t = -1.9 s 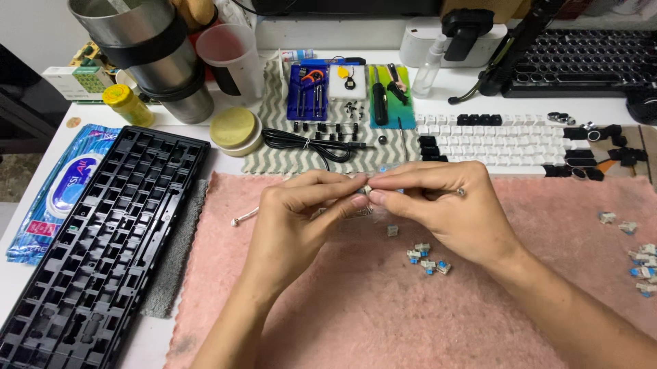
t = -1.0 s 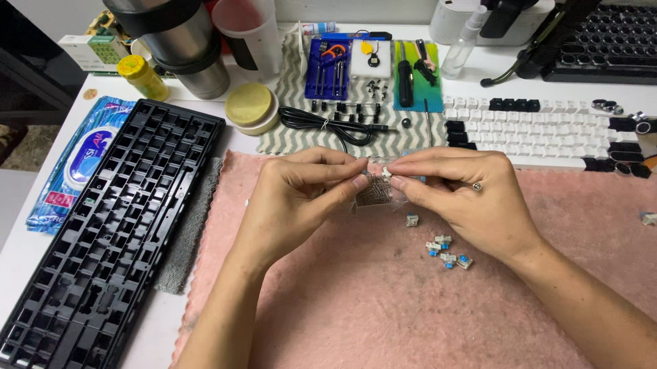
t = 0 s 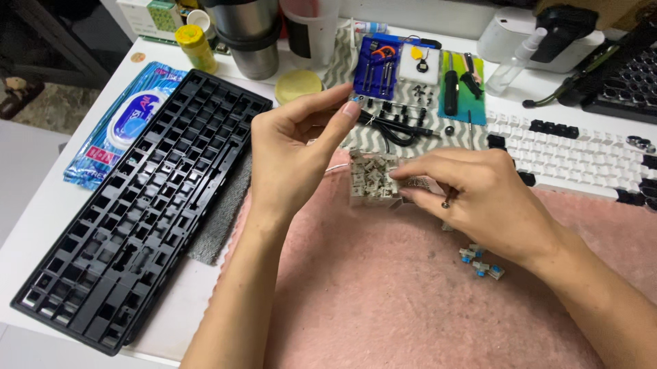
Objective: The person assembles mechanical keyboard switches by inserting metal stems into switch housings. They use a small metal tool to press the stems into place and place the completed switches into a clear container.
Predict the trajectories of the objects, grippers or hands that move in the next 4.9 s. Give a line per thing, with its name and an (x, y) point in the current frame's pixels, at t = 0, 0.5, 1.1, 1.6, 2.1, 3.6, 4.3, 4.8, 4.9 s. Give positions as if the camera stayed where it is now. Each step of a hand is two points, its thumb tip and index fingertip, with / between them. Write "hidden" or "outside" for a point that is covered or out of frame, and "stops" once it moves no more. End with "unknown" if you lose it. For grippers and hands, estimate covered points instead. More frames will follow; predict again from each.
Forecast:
small silver screwdriver: (448, 201) (504, 189) (575, 173) (578, 206) (508, 270) (639, 261) (571, 263) (566, 270) (564, 273)
clear switch top with blue stem: (354, 99) (393, 138) (487, 163) hidden hidden hidden hidden hidden hidden
blue and white keyboard switch: (466, 255) (466, 255) (466, 255) (466, 255) (466, 255) (484, 263) (489, 273) stops
left hand: (355, 108)/(353, 86) (395, 146)/(396, 119) (417, 173)/(423, 145) (392, 187)/(390, 186) (405, 182)/(404, 181) (506, 277)/(500, 256) (508, 285)/(505, 261) (511, 275)/(512, 263) (506, 276)/(509, 264)
right hand: (402, 194)/(394, 174) (423, 165)/(415, 145) (487, 171)/(489, 154) (520, 197)/(517, 174) (475, 275)/(463, 241) (626, 258)/(540, 261) (587, 262)/(542, 267) (566, 271)/(529, 272) (553, 274)/(525, 271)

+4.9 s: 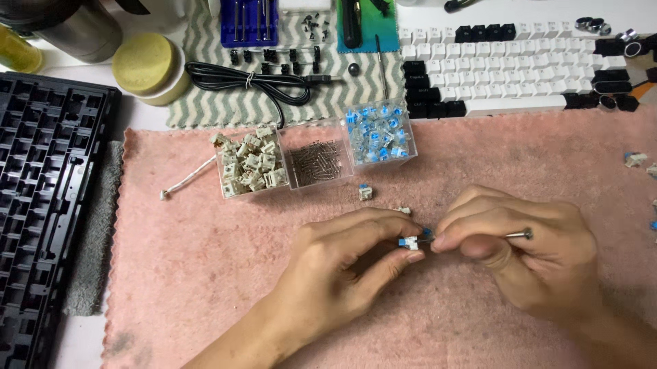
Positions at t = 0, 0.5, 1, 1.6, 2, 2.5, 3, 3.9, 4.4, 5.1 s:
small silver screwdriver: (483, 238) (498, 215) (501, 245) (495, 255) (482, 252) (474, 256) (444, 283) (486, 301) (465, 251) (392, 112)
blue and white keyboard switch: (409, 243) (410, 234) (416, 246) (414, 248) (411, 243) (412, 245) (409, 239) (411, 232) (413, 229) (351, 131)
left hand: (414, 257)/(420, 238) (419, 255)/(421, 230) (405, 250)/(427, 238) (399, 241)/(419, 242) (395, 238)/(408, 235) (400, 240)/(419, 231) (396, 232)/(409, 218) (389, 223)/(400, 217) (398, 237)/(410, 216) (295, 153)/(308, 133)
right hand: (467, 245)/(442, 241) (498, 210)/(461, 225) (504, 260)/(464, 246) (492, 266)/(455, 257) (462, 252)/(442, 253) (454, 255)/(434, 263) (437, 323)/(404, 268) (418, 274)/(402, 258) (428, 246)/(406, 213) (335, 148)/(328, 127)

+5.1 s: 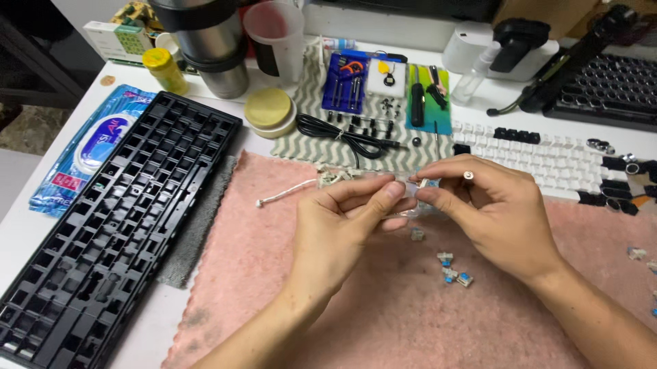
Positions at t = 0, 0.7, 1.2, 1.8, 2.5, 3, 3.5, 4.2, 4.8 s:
small silver screwdriver: (468, 176) hidden hidden hidden hidden hidden (476, 259) (493, 238) (525, 264)
blue and white keyboard switch: (417, 235) (417, 235) (417, 235) (417, 235) (417, 235) (417, 235) (417, 235) (423, 260) (429, 286)
left hand: (396, 190)/(398, 180) (290, 120)/(288, 100) (299, 129)/(299, 112) (335, 154)/(322, 102) (320, 173)/(323, 141) (330, 174)/(338, 166) (321, 136)/(327, 136) (391, 265)/(406, 243) (424, 302)/(423, 268)
right hand: (421, 192)/(418, 178) (353, 182)/(336, 170) (318, 188)/(306, 180) (341, 160)/(323, 134) (464, 164)/(448, 147) (461, 189)/(444, 160) (461, 273)/(447, 250) (471, 248)/(462, 231) (541, 257)/(503, 266)

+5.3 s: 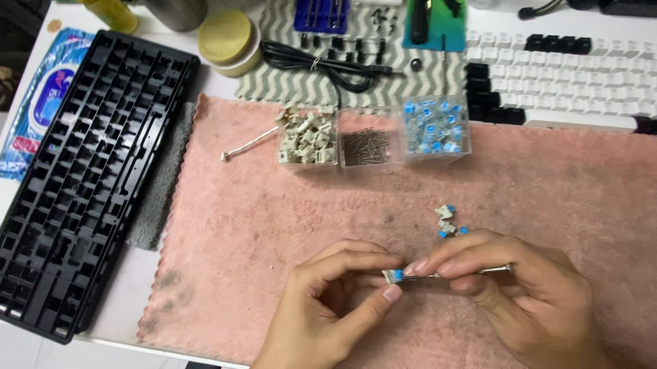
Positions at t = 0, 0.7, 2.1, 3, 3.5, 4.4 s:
small silver screwdriver: (460, 273) (453, 278) (443, 268) (462, 272) (443, 277) (433, 288)
blue and white keyboard switch: (393, 276) (385, 272) (388, 272) (377, 271) (382, 278) (380, 276)
left hand: (397, 292)/(402, 265) (394, 286)/(392, 261) (399, 294)/(395, 264) (385, 281)/(385, 268) (387, 287)/(392, 271) (383, 283)/(390, 267)
right hand: (463, 281)/(443, 276) (449, 279)/(437, 281) (427, 268)/(429, 262) (462, 268)/(450, 272) (438, 277)/(437, 273) (421, 290)/(412, 283)

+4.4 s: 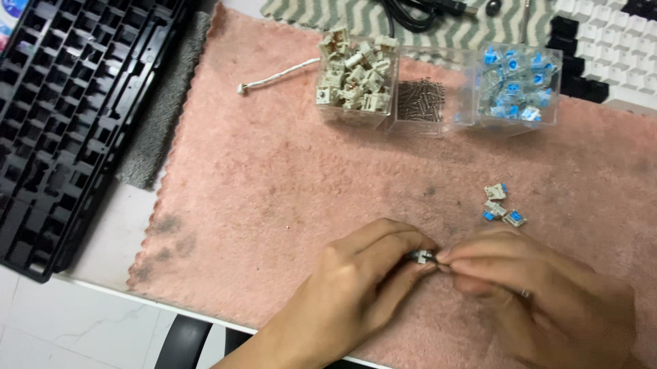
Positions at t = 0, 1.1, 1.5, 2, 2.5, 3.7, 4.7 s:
small silver screwdriver: (483, 277) (474, 284) (506, 254) (546, 217) (580, 73) hidden (495, 174)
blue and white keyboard switch: (422, 256) (416, 269) (414, 262) (410, 254) (477, 93) (263, 97) hidden
left hand: (427, 265)/(435, 247) (429, 279)/(431, 266) (421, 279)/(427, 258) (423, 270)/(429, 242) (477, 128)/(486, 51) (279, 104)/(273, 75) (392, 194)/(413, 147)
right hand: (467, 277)/(456, 268) (452, 295)/(439, 279) (446, 313)/(414, 298) (532, 221)/(492, 210) (488, 107)/(471, 85) (371, 35)/(366, 14) (409, 180)/(398, 152)

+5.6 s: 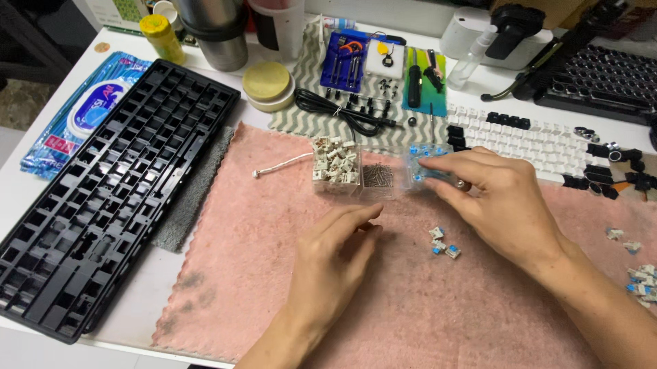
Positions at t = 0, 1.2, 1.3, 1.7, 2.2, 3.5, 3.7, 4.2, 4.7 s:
small silver screwdriver: (461, 186) (466, 229) (473, 229) (447, 236) (467, 240) (442, 258) (465, 244) (469, 255) (469, 262)
blue and white keyboard switch: (436, 233) (424, 226) (423, 225) (401, 236) (406, 245) (397, 252) (404, 240) (408, 256) (408, 266)
left hand: (376, 230)/(382, 209) (394, 241)/(396, 223) (407, 249)/(402, 222) (404, 251)/(410, 225) (408, 260)/(406, 243) (400, 263)/(400, 246) (405, 250)/(409, 236) (401, 260)/(417, 255) (402, 267)/(418, 268)
right hand: (427, 184)/(422, 164) (430, 233)/(427, 225) (425, 236)/(417, 220) (425, 250)/(409, 225) (485, 238)/(451, 240) (436, 252)/(421, 255) (476, 235)/(453, 247) (483, 255)/(453, 259) (479, 264)/(452, 267)

